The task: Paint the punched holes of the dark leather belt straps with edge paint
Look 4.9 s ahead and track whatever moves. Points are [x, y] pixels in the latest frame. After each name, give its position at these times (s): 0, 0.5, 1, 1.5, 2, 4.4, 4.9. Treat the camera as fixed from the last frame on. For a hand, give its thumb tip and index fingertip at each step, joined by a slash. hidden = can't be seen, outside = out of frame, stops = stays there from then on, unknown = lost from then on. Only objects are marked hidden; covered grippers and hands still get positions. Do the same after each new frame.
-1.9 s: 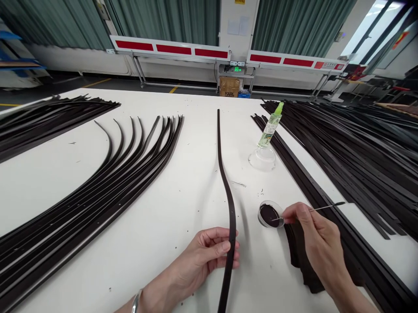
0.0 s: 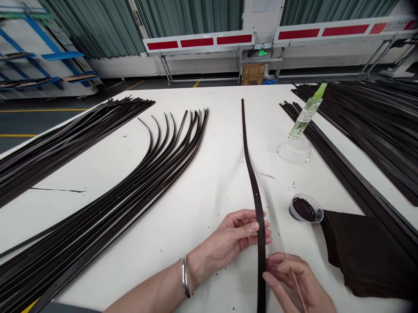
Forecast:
dark leather belt strap: [255, 187] [256, 182] [258, 179] [258, 179] [257, 188] hidden [200, 189]
thin metal paint applicator rod: hidden [341, 221] [326, 201] [339, 203] [311, 241] hidden hidden

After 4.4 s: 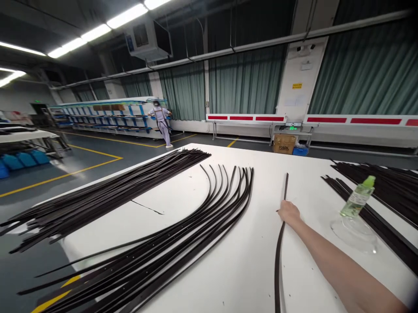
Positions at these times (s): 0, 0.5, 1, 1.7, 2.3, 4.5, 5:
dark leather belt strap: hidden [256, 239] [225, 256] [226, 248] [248, 222] stops
dark leather belt strap: hidden hidden hidden hidden hidden [377, 274] [314, 269]

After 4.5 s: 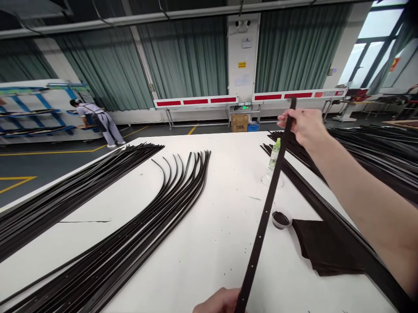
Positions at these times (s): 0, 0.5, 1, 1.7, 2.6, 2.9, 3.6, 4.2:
dark leather belt strap: [268, 204] [227, 218] [238, 227] [251, 206] stops
thin metal paint applicator rod: hidden [262, 211] [282, 209] [311, 206] [291, 207] [292, 207] [284, 208] [279, 225]
right hand: [291, 108]/[283, 111] [246, 207]/[247, 211] [240, 218]/[239, 223] [295, 199]/[288, 205] [286, 210]/[284, 216] [286, 211]/[283, 216] [283, 206]/[276, 214] [271, 229]/[264, 227]

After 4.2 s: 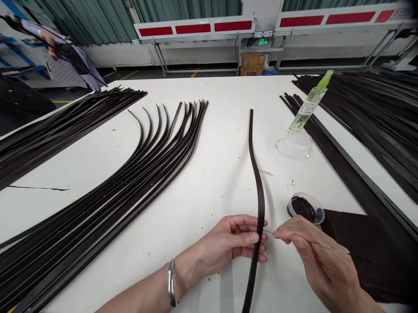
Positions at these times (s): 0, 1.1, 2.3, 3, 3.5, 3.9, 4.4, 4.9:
dark leather belt strap: [261, 193] [262, 194] [262, 184] [262, 185] [261, 192] stops
thin metal paint applicator rod: [317, 245] [312, 246] [341, 200] [338, 200] [322, 238] [316, 248] [314, 251] [312, 251]
right hand: [294, 242]/[284, 243] [289, 245]/[276, 244] [325, 200]/[315, 209] [321, 203]/[314, 213] [310, 236]/[293, 240] [294, 244]/[280, 247] [287, 246]/[274, 241] [290, 249]/[274, 244]

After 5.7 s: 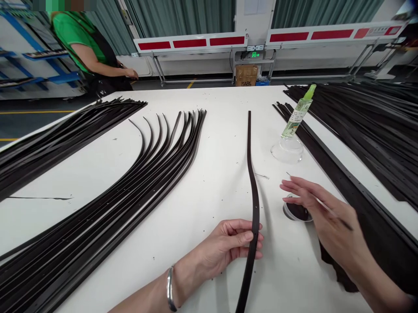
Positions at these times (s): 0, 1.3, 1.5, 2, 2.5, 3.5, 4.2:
dark leather belt strap: [255, 196] [256, 188] [255, 185] [255, 186] [255, 195] stops
thin metal paint applicator rod: [321, 203] [342, 198] [323, 198] [329, 199] [307, 232] [300, 246] hidden
right hand: [299, 193]/[290, 182] [325, 198]/[310, 205] [310, 201]/[303, 209] [318, 199]/[307, 206] [300, 232]/[286, 238] [279, 242]/[267, 245] [285, 230]/[274, 222]

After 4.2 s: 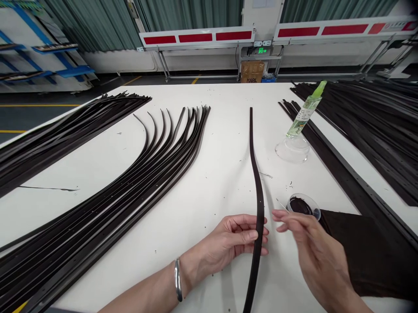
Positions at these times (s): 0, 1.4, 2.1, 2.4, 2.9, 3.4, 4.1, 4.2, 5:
dark leather belt strap: [259, 191] [262, 183] [259, 189] [260, 190] [260, 190] [259, 189] [265, 191] [261, 192] [261, 181]
thin metal paint applicator rod: hidden [323, 201] [310, 236] [311, 243] [308, 245] [306, 244] [301, 213] [310, 207] [321, 200]
left hand: [262, 236]/[269, 224] [260, 230]/[260, 225] [260, 236]/[263, 227] [260, 236]/[263, 227] [261, 237]/[263, 226] [260, 233]/[263, 225] [262, 245]/[269, 239] [259, 240]/[264, 235] [261, 230]/[264, 228]
right hand: [291, 229]/[280, 221] [310, 202]/[305, 212] [299, 235]/[284, 238] [290, 239]/[276, 239] [284, 240]/[273, 240] [286, 242]/[272, 240] [274, 194]/[273, 195] [289, 193]/[283, 187] [308, 201]/[304, 210]

